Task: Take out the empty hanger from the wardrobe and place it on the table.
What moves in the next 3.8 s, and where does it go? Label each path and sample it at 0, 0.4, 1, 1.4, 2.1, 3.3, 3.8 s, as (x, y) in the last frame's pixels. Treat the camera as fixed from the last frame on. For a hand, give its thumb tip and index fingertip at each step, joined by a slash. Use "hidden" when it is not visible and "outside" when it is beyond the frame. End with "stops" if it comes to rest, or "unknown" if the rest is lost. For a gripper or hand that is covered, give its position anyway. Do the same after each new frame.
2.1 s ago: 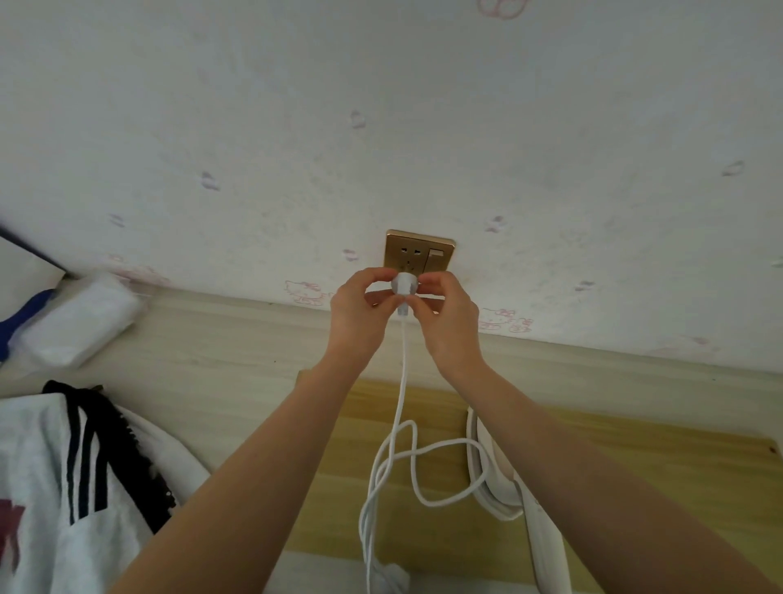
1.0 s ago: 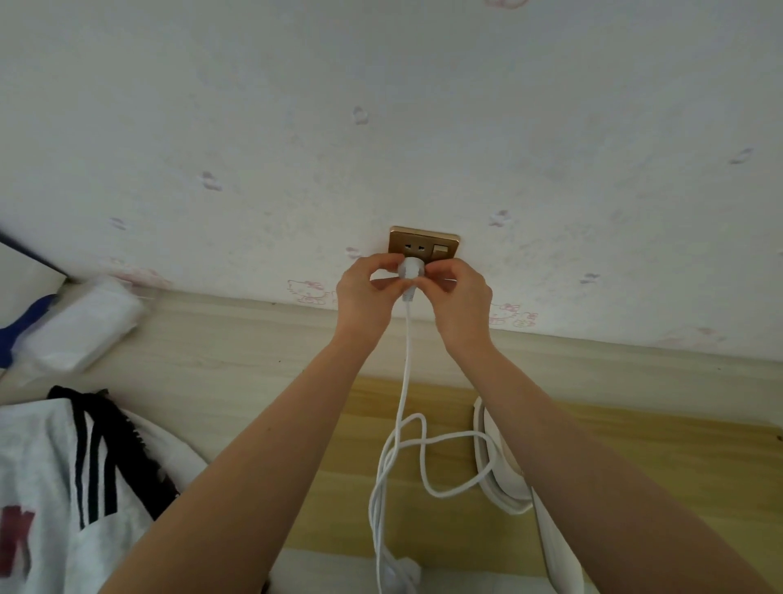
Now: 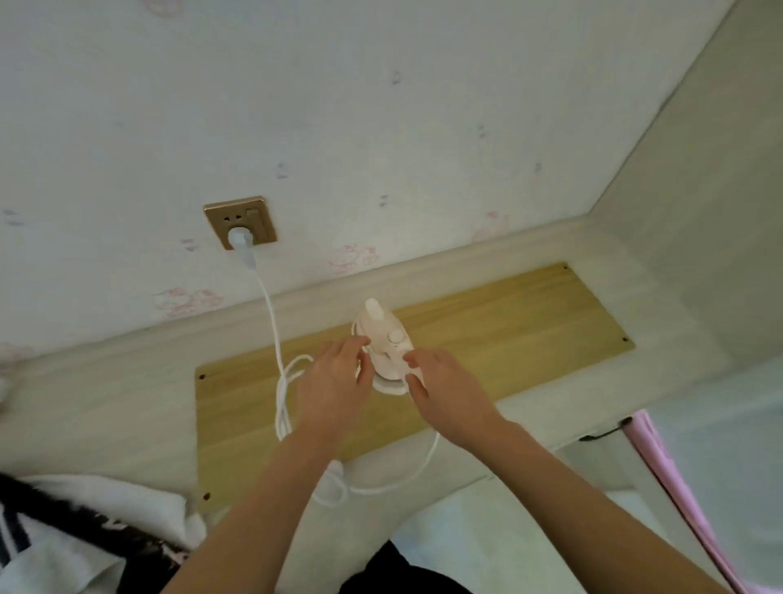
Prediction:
left hand: (365, 357)/(367, 347) (556, 501)/(562, 482) outside outside outside outside outside
right hand: (408, 371)/(404, 352) (615, 528)/(605, 492) outside outside outside outside outside

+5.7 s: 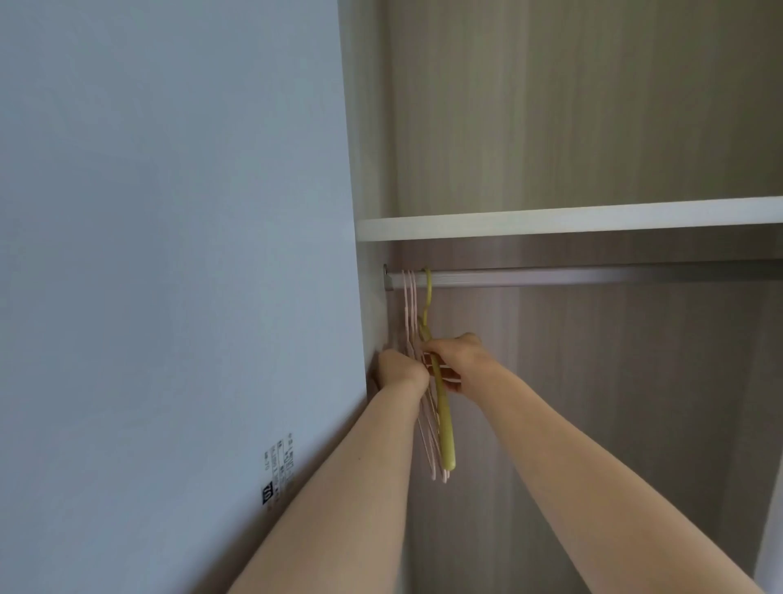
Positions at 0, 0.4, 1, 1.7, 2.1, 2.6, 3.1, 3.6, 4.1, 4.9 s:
bunch of pink and yellow hangers: (431, 374) (444, 376) (483, 389) outside outside hidden hidden hidden hidden hidden
white wardrobe door with black handle: (171, 318) (171, 318) (171, 318) (171, 318) (171, 318) (171, 318) (171, 318) (171, 318) outside outside
left hand: (409, 367)/(409, 369) (407, 366)/(416, 355) (448, 381)/(463, 367) outside outside unknown
right hand: (419, 351)/(425, 357) (440, 350)/(435, 358) (489, 357)/(480, 362) outside outside unknown

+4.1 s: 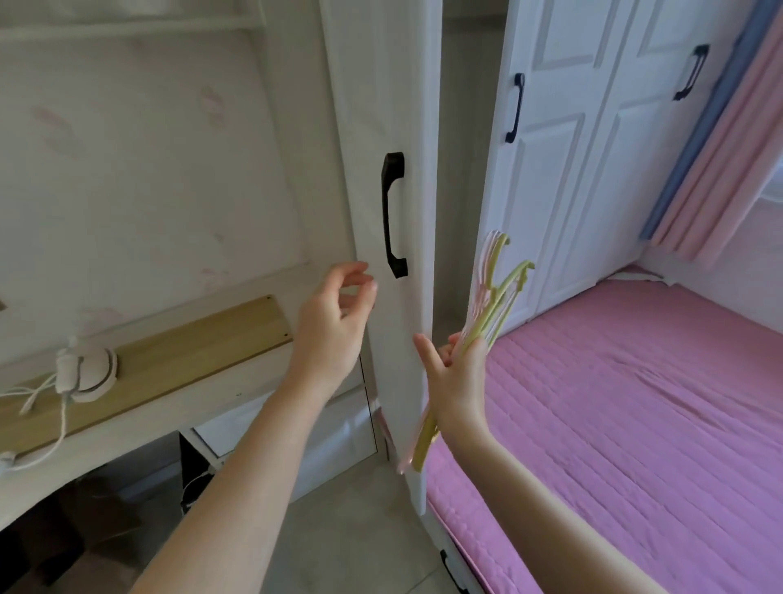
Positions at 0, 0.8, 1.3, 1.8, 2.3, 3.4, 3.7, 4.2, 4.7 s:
bunch of pink and yellow hangers: (471, 343) (486, 330) (538, 309) (578, 253) (560, 212) (510, 177) (508, 176) (514, 176) (506, 202)
white wardrobe door with black handle: (385, 202) (378, 188) (431, 160) (470, 128) (461, 118) (423, 117) (422, 118) (426, 115) (424, 127)
left hand: (372, 279)/(371, 264) (402, 245)/(408, 245) (479, 231)/(478, 227) (535, 197)/(536, 187) (479, 186)/(505, 156) (446, 163)/(469, 138) (445, 164)/(468, 138) (439, 165)/(466, 142) (430, 212)/(437, 189)
right hand: (421, 333)/(450, 343) (430, 327)/(460, 331) (497, 303)/(512, 307) (546, 249)/(554, 250) (534, 214)/(537, 211) (482, 184)/(489, 184) (482, 181)/(489, 178) (492, 176)/(497, 180) (487, 207)/(486, 211)

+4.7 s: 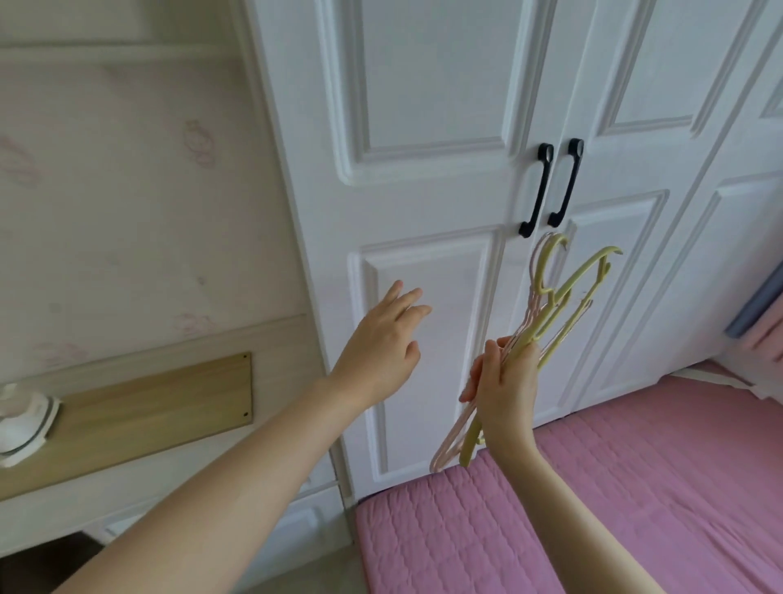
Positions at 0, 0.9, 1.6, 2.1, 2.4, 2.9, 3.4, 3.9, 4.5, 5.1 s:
bunch of pink and yellow hangers: (529, 340) outside (103, 553) (166, 446) (178, 417) (189, 363) (187, 357) (227, 362) (266, 381) (263, 386)
left hand: (412, 332)/(429, 298) outside/(78, 579) (60, 526)/(43, 507) (115, 440)/(115, 429) (133, 404)/(132, 399) (154, 344)/(156, 306) (179, 349)/(173, 350) (208, 354)/(210, 356) (242, 369)/(252, 372) (240, 373)/(245, 376)
right hand: (499, 342)/(496, 347) outside (126, 514)/(76, 565) (194, 413)/(197, 434) (212, 386)/(218, 406) (205, 343)/(209, 362) (205, 354)/(212, 365) (239, 377)/(240, 384) (269, 409)/(270, 405) (254, 438)/(258, 424)

